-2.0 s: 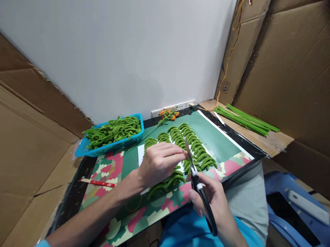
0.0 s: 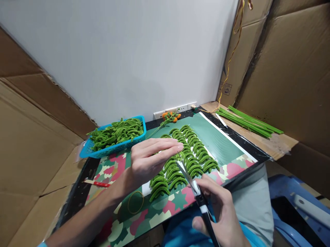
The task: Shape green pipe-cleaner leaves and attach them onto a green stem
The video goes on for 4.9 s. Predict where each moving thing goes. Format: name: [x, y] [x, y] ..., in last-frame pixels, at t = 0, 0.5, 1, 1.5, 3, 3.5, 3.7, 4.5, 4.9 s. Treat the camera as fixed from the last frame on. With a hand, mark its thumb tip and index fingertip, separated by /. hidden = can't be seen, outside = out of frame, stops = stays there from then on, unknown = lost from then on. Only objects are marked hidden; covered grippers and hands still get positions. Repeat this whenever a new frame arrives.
black and white scissors: [199, 197] [199, 197] [199, 197] [218, 202] [220, 140] stops
short green pipe cleaner: [183, 156] [183, 159] [186, 160] [187, 161] [207, 180] [197, 167] [190, 157] [189, 151] [187, 152]
left hand: [172, 154]/[183, 152] [177, 157]/[186, 154] [181, 164]/[190, 160] [179, 159]/[189, 158] [208, 182]/[207, 191] [199, 161]/[195, 171] [192, 151]/[187, 159] stops
right hand: [194, 226]/[191, 187] [189, 222]/[190, 185] [190, 221]/[190, 185] [222, 243]/[196, 190] [208, 174]/[206, 174] [206, 153]/[206, 157] [215, 133]/[211, 134] [190, 142]/[191, 148] [203, 128]/[203, 135]

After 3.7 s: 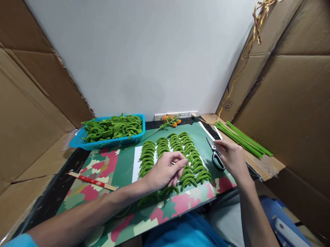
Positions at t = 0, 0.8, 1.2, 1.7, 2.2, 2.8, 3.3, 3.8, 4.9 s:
short green pipe cleaner: [189, 165] [188, 158] [186, 160] [186, 163] [192, 128] [181, 137] [167, 144] [169, 144] [169, 145]
left hand: [192, 159]/[185, 167] [190, 158]/[183, 166] [190, 158]/[182, 165] [190, 161]/[186, 168] [143, 130]/[141, 136] [138, 143]/[140, 145] [164, 147]/[164, 148] [163, 148]/[160, 151] [165, 146]/[162, 152]
right hand: [214, 145]/[209, 146] [191, 150]/[190, 156] [204, 139]/[203, 145] [188, 160]/[187, 167] [198, 127]/[198, 128] [187, 134]/[185, 136] [169, 142]/[169, 143] [174, 139]/[173, 141] [177, 143]/[176, 147]

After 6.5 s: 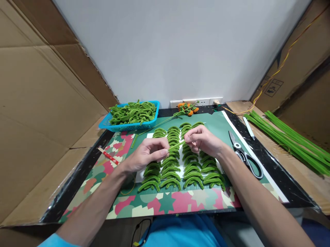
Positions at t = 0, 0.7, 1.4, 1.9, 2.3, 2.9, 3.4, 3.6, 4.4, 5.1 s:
short green pipe cleaner: [177, 145] [175, 133] [173, 135] [172, 142] [172, 141] [172, 141] [172, 140] [171, 140] [171, 144] [173, 144]
left hand: [168, 151]/[165, 156] [172, 144]/[170, 148] [173, 150]/[171, 130] [174, 145]/[176, 141] [174, 145]/[177, 140] [173, 144]/[171, 140] [171, 138]/[169, 143] [169, 140]/[169, 144] [168, 142]/[168, 144] [171, 142]/[170, 144]
right hand: [187, 141]/[188, 143] [175, 137]/[173, 136] [179, 138]/[171, 137] [176, 141]/[166, 142] [176, 142]/[167, 141] [175, 141]/[170, 142] [172, 141]/[174, 141] [169, 146]/[175, 147] [172, 148]/[176, 147] [176, 147]/[177, 148]

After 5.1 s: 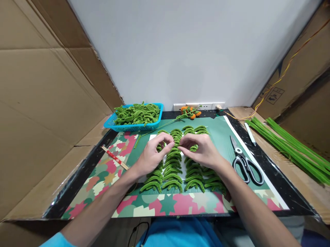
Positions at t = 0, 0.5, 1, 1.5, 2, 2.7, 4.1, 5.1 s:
left hand: [175, 144]/[173, 146] [178, 145]/[175, 145] [178, 145]/[175, 146] [179, 144]/[176, 143] [179, 146]/[175, 150] [174, 139]/[173, 140] [179, 149]/[177, 154] [176, 145]/[175, 145]
right hand: [180, 149]/[180, 149] [179, 148]/[181, 153] [181, 150]/[183, 155] [180, 149]/[181, 154] [181, 152]/[181, 159] [177, 146]/[174, 142] [178, 146]/[179, 147] [178, 145]/[178, 147]

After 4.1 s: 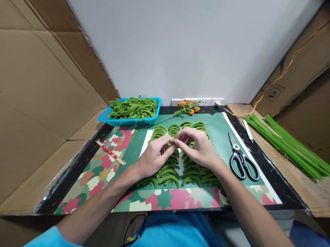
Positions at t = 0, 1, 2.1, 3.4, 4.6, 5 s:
black and white scissors: [239, 155] [239, 155] [239, 155] [231, 154] [185, 152] [182, 169]
short green pipe cleaner: [173, 142] [173, 140] [176, 140] [168, 139] [168, 142] [166, 145]
left hand: [176, 145]/[174, 150] [174, 141]/[172, 141] [175, 141]/[175, 139] [171, 140]/[171, 140] [165, 141]/[169, 142] [161, 146]/[162, 150]
right hand: [175, 141]/[176, 143] [176, 141]/[175, 143] [177, 140]/[178, 140] [234, 147]/[236, 147] [195, 171]/[213, 139] [181, 181]/[183, 160]

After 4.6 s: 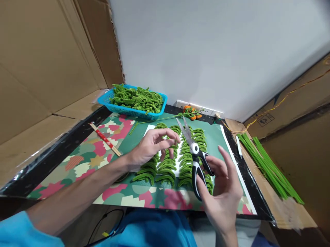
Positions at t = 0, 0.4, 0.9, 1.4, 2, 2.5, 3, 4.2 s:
black and white scissors: [196, 155] [190, 170] [187, 170] [187, 171] [185, 169] [194, 163] [220, 150] [221, 151]
left hand: [177, 141]/[178, 143] [174, 145]/[171, 148] [172, 148]/[173, 149] [173, 149]/[174, 151] [175, 149]/[181, 150] [178, 144]/[176, 150] [178, 138]/[177, 141] [181, 142]/[174, 139]
right hand: [199, 174]/[221, 148] [183, 181]/[188, 162] [190, 181]/[186, 164] [192, 181]/[187, 163] [189, 182]/[186, 162] [196, 173]/[195, 160] [221, 154]/[223, 148] [176, 146]/[175, 143]

